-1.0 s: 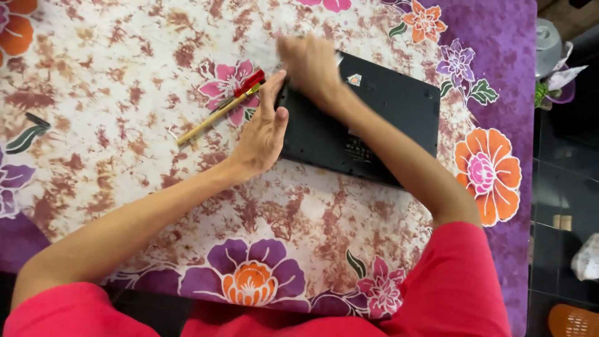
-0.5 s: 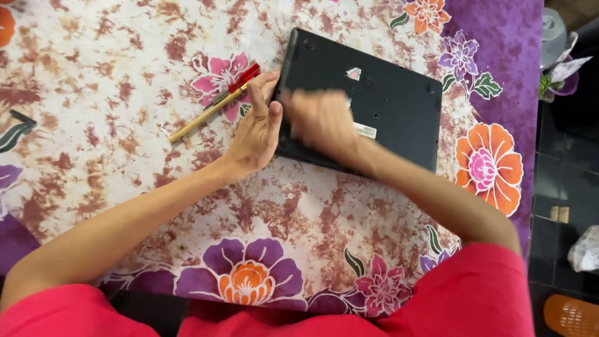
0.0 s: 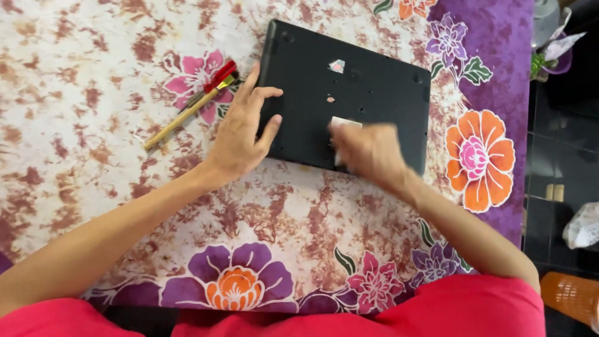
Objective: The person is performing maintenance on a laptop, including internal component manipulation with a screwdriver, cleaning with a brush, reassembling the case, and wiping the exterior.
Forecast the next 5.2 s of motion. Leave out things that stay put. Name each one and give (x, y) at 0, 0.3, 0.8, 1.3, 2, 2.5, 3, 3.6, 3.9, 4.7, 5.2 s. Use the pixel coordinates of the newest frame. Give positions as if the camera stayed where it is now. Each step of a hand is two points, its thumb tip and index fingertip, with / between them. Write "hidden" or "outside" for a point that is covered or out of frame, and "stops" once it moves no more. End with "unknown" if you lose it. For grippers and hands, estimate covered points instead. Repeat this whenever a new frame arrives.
dark Acer laptop: (343, 99) (345, 101) (346, 99) (341, 103) (340, 103) (341, 104) (341, 107) (338, 105) (346, 105) (337, 108) (330, 116)
white tissue wipe: (338, 157) (413, 109) (425, 99) (397, 109) (376, 92) (360, 79) (346, 124) (440, 106) (454, 102) hidden hidden
left hand: (279, 116)/(281, 96) (279, 117)/(283, 95) (278, 118)/(283, 94) (276, 117)/(279, 95) (276, 115)/(278, 94) (277, 118)/(280, 94) (275, 115)/(269, 65) (273, 75)/(271, 73) (281, 74)/(280, 75) (247, 120)/(263, 124) (223, 156)/(286, 137)
right hand: (348, 128)/(347, 126) (418, 78)/(428, 106) (428, 73)/(438, 96) (333, 98)/(351, 112) (350, 77)/(366, 95) (351, 107)/(341, 90) (347, 136)/(336, 121) (426, 108)/(432, 104) (428, 105)/(426, 97) (420, 181)/(417, 146) (414, 166)/(407, 156)

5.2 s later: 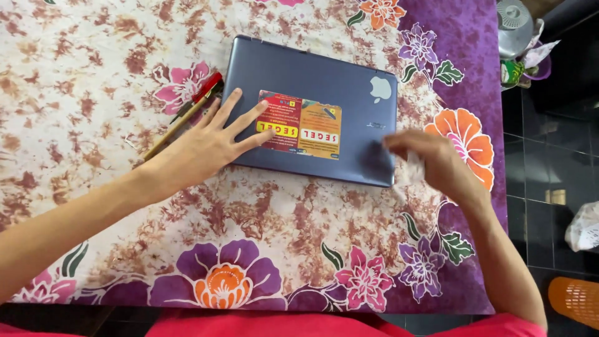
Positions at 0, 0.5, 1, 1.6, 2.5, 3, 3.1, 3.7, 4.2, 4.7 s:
dark Acer laptop: (311, 111) (308, 106) (305, 111) (303, 111) stops
white tissue wipe: hidden (344, 116) (297, 79) hidden hidden (314, 59) (296, 55) (316, 90) (333, 83) (350, 76)
left hand: (214, 153)/(270, 130) (260, 152)/(274, 139) (203, 97)/(209, 71) (190, 92)/(200, 65) (203, 96)/(221, 76) (194, 94)/(210, 75) (189, 94)/(203, 75) (188, 90)/(198, 71) (224, 104)/(218, 79) (217, 102)/(215, 79)
right hand: (391, 154)/(384, 146) (294, 139)/(280, 106) (263, 120)/(236, 88) (273, 72)/(267, 37) (351, 116)/(372, 72) (250, 92)/(251, 39) (228, 97)/(228, 41) (271, 147)/(265, 89) (318, 74)/(329, 44) (292, 99)/(298, 57)

